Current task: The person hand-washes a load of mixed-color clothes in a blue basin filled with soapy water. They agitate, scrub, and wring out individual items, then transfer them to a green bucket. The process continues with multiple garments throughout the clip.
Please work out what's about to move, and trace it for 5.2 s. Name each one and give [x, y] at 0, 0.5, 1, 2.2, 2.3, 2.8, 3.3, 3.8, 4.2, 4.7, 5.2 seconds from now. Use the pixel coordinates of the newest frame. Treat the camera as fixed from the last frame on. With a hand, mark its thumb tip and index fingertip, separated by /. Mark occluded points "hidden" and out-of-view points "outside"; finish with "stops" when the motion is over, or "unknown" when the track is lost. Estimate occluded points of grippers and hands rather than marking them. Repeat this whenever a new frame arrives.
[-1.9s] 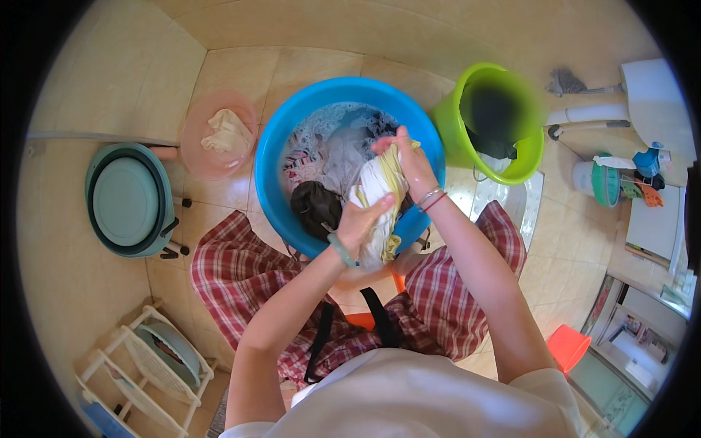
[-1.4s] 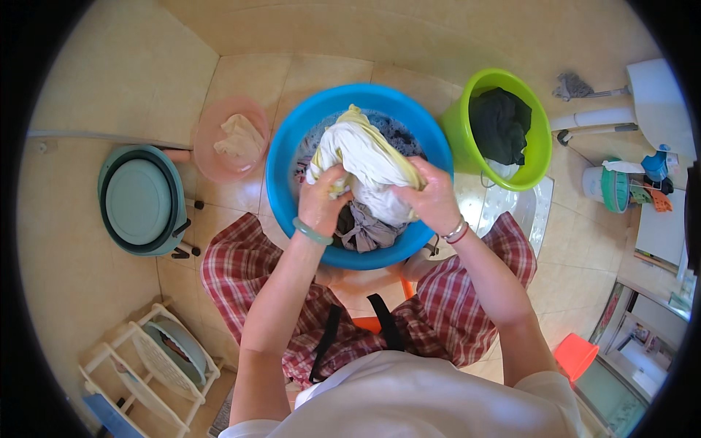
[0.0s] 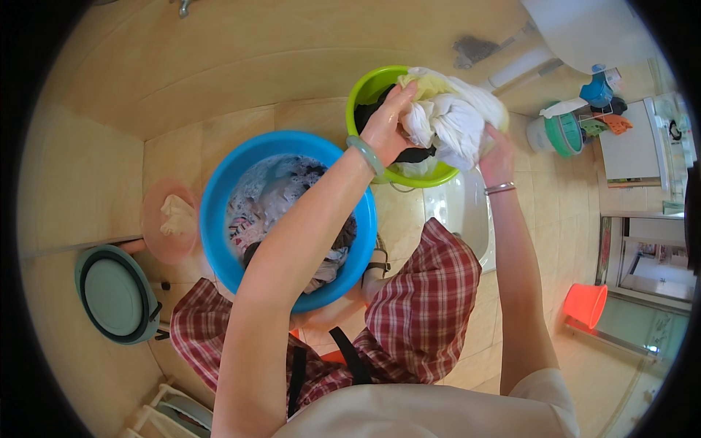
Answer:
white and yellow garment: [451, 118] [426, 111] [426, 101] stops
brown and white garment: [285, 195] [285, 195] [285, 195] [281, 169] [279, 175] [285, 175] [268, 187] [270, 187] [280, 190] [262, 195] [263, 190]
left hand: [410, 83]/[425, 86] [401, 102]/[409, 112] [296, 155]/[301, 161] [256, 199]/[279, 199] [257, 198]/[260, 199] [286, 198]/[253, 183] [245, 184]/[267, 179] [260, 189]/[271, 183] [253, 189]/[254, 183] [247, 182]/[268, 179] [248, 193]/[260, 184]
right hand: [489, 128]/[490, 112] [418, 131]/[448, 112] [394, 141]/[391, 136] [309, 136]/[305, 136] [306, 149]/[303, 152] [313, 170]/[315, 156] [270, 197]/[264, 186] [238, 205]/[244, 198] [297, 165]/[306, 162] [265, 211]/[263, 208] [240, 208]/[246, 205]

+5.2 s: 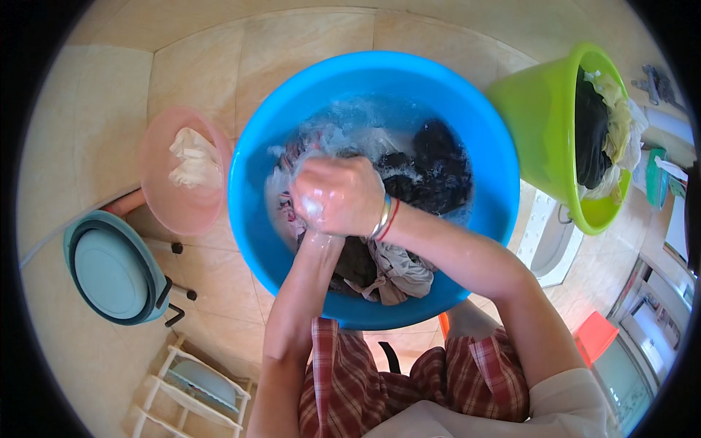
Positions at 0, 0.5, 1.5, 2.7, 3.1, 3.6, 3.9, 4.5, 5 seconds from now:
brown and white garment: [340, 161] [345, 150] [361, 165] [357, 181] [352, 147] [351, 172] [333, 184] [345, 147] [348, 166]
left hand: [310, 159]/[336, 150] [341, 178]/[325, 149] [317, 149]/[336, 141] [324, 162]/[343, 150] [313, 148]/[329, 143] [312, 140]/[353, 140] [306, 157]/[331, 146] [316, 152]/[337, 139] [303, 147]/[343, 140]
right hand: [297, 198]/[310, 195] [386, 144]/[384, 131] [377, 124]/[385, 123] [352, 137]/[357, 138] [387, 121]/[391, 114] [294, 250]/[306, 243] [322, 171]/[332, 171] [360, 141]/[362, 132] [296, 241]/[310, 233]

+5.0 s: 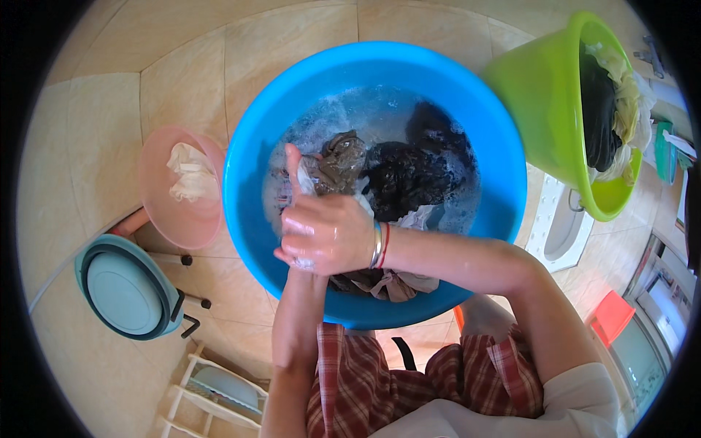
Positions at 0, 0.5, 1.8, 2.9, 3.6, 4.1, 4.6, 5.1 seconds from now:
brown and white garment: [334, 170] [340, 144] [342, 143] [347, 185] [328, 163] [335, 152] [333, 154] [328, 171]
left hand: [287, 156]/[327, 142] [276, 164]/[296, 147] [281, 162]/[297, 145] [311, 165]/[331, 153] [310, 145]/[330, 133] [291, 180]/[309, 156] [278, 158]/[290, 148] [306, 162]/[318, 143]
right hand: [289, 255]/[301, 246] [360, 106]/[369, 100] [370, 97]/[378, 99] [333, 134]/[340, 133] [318, 222]/[311, 214] [294, 199]/[302, 195] [360, 141]/[366, 123] [285, 269]/[294, 260]

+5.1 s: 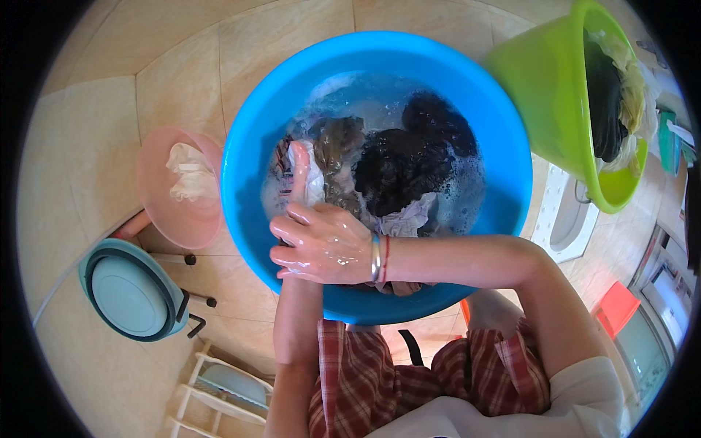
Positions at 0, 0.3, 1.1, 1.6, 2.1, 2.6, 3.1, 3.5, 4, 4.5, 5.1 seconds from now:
brown and white garment: [329, 164] [314, 154] [330, 156] [321, 148] [334, 137] [321, 168] [341, 176] [331, 118] [308, 170] [331, 175] [314, 139]
left hand: [306, 156]/[318, 136] [286, 178]/[304, 155] [313, 136]/[309, 118] [288, 162]/[310, 150] [277, 151]/[289, 137] [272, 152]/[304, 144] [301, 157]/[312, 161] [279, 159]/[284, 141] [277, 136]/[323, 127] [296, 163]/[321, 139] [287, 171]/[287, 163]
right hand: [288, 267]/[296, 257] [275, 206]/[286, 202] [316, 231]/[318, 228] [287, 199]/[295, 195] [362, 128]/[367, 110] [284, 270]/[288, 261] [337, 131]/[347, 132] [381, 117]/[384, 102] [299, 261]/[301, 254] [320, 124]/[326, 125] [349, 140]/[346, 118]

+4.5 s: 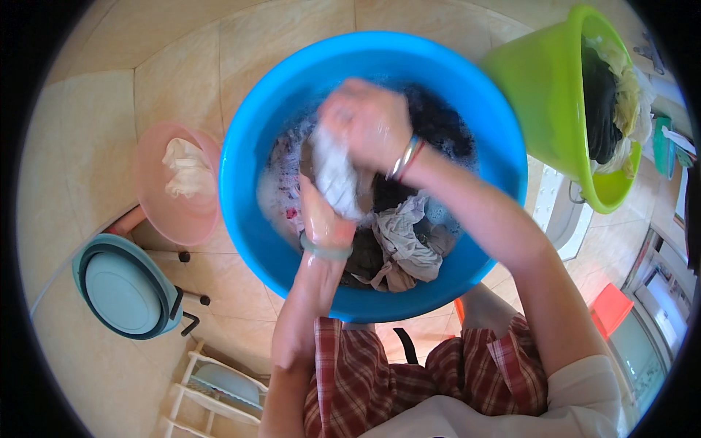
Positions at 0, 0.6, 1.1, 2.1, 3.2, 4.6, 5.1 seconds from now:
brown and white garment: [335, 170] [318, 133] [365, 171] [351, 194] [392, 264] [405, 212] [463, 199]
left hand: [300, 157]/[325, 134] [292, 164]/[288, 158] [323, 180]/[354, 155] [311, 166]/[339, 151] [432, 304]/[432, 294] [305, 180]/[324, 178] [407, 262]/[383, 227]
right hand: [326, 118]/[332, 119] [354, 135]/[351, 113] [391, 128]/[367, 107] [355, 247]/[365, 200] [325, 229]/[359, 255] [550, 132]/[463, 146] [589, 117]/[492, 107]

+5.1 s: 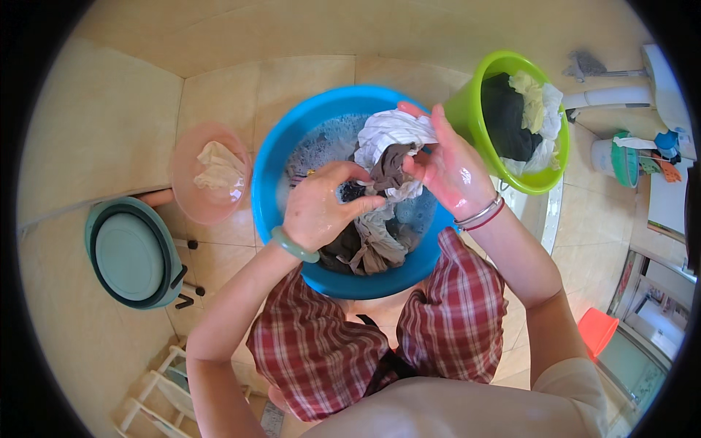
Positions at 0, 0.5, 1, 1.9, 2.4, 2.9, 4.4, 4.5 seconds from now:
brown and white garment: [392, 153] [317, 139] [335, 141] [366, 212] [519, 141] [513, 136] [520, 135] [520, 135]
multicolored striped garment: [299, 176] [299, 176] [299, 176] [299, 176] [299, 176] [299, 176] [314, 189] [314, 187]
black garment: [354, 192] [354, 192] [354, 192] [354, 192] [354, 192] [354, 192] [401, 202] [401, 202]
left hand: [369, 198]/[357, 177] [250, 51]/[272, 48] [180, 76]/[212, 55] [331, 156]/[365, 145] [479, 101]/[504, 105] [514, 151]/[508, 141] [301, 197]/[298, 183] [302, 198]/[300, 183]
right hand: [442, 104]/[400, 111] [384, 176]/[396, 101] [400, 125]/[367, 120] [353, 161]/[361, 151] [537, 130]/[538, 102] [504, 169]/[506, 161] [396, 224]/[395, 212] [396, 224]/[394, 212]

